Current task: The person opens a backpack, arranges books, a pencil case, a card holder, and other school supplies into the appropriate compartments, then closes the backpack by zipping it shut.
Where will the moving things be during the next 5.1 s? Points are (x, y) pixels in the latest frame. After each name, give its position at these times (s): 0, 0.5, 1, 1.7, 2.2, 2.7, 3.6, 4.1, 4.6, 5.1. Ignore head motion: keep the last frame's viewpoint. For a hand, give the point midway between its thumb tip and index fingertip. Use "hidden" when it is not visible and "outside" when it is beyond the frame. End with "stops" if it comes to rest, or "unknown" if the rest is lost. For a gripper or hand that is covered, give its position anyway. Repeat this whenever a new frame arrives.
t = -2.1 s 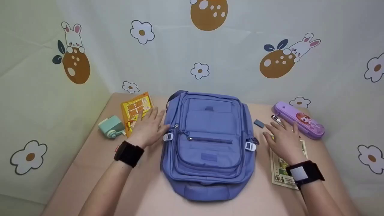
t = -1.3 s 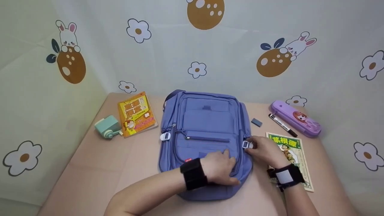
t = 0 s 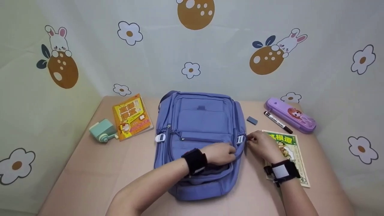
left hand: (230, 159) (229, 159) (231, 162) (233, 165) (236, 167) (237, 165) (225, 180) (218, 173) (218, 172) (215, 176)
right hand: (245, 142) (245, 142) (245, 142) (247, 150) (247, 151) (249, 157) (249, 166) (250, 169) (244, 179) (244, 180)

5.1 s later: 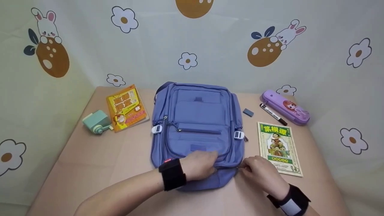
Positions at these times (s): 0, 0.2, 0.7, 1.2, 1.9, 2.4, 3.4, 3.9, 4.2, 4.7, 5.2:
blue-purple backpack: (198, 136) (198, 135) (198, 135) (197, 135) (198, 135) (198, 135) (202, 130) stops
left hand: (212, 166) (201, 169) (197, 166) (197, 165) (179, 169) (179, 164) (185, 157) (174, 159) (174, 156) stops
right hand: (240, 171) (240, 171) (238, 174) (228, 180) (229, 179) (228, 180) (214, 174) (218, 176) (215, 175) (196, 174) (191, 170)

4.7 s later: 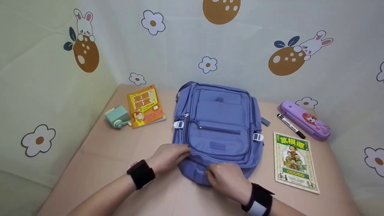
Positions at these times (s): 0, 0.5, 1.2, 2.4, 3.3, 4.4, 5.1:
left hand: (189, 155) (188, 155) (188, 156) (187, 170) (176, 165) (182, 169) (169, 157)
right hand: (208, 176) (203, 172) (229, 169) (229, 169) (230, 169) (199, 165) (201, 164)

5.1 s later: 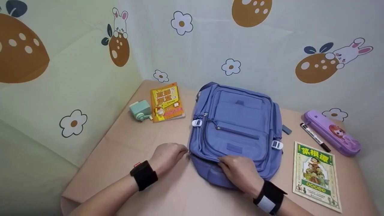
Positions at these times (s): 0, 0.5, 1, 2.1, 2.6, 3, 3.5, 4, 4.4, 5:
left hand: (185, 153) (184, 155) (183, 154) (183, 141) (183, 141) (186, 131) (188, 123) (191, 123) (201, 146) (202, 147)
right hand: (216, 164) (209, 164) (206, 160) (205, 161) (197, 158) (199, 157) (199, 159) (215, 165) (247, 173) (256, 165)

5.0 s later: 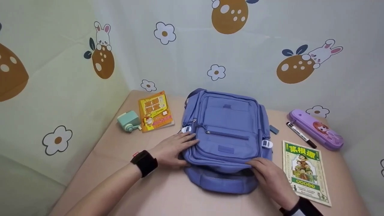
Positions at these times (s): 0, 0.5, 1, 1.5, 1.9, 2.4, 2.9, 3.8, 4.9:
left hand: (192, 154) (199, 136) (196, 129) (197, 125) (198, 127) (197, 127) (199, 113) (199, 110) (201, 110)
right hand: (247, 167) (253, 154) (257, 154) (257, 139) (259, 136) (255, 129) (253, 128) (257, 136) (304, 173)

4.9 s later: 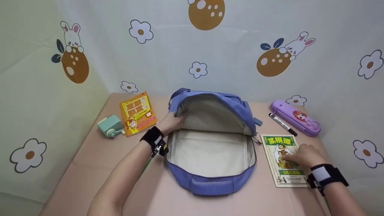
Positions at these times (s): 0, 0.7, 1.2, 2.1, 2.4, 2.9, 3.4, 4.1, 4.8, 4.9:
green and cream illustrated book: (285, 160) (285, 160) (285, 160) (304, 155) (275, 168) (234, 168) (217, 152) (210, 137) (211, 141) (211, 142)
right hand: (288, 161) (286, 161) (289, 159) (310, 149) (286, 157) (239, 158) (223, 148) (217, 132) (227, 133) (230, 135)

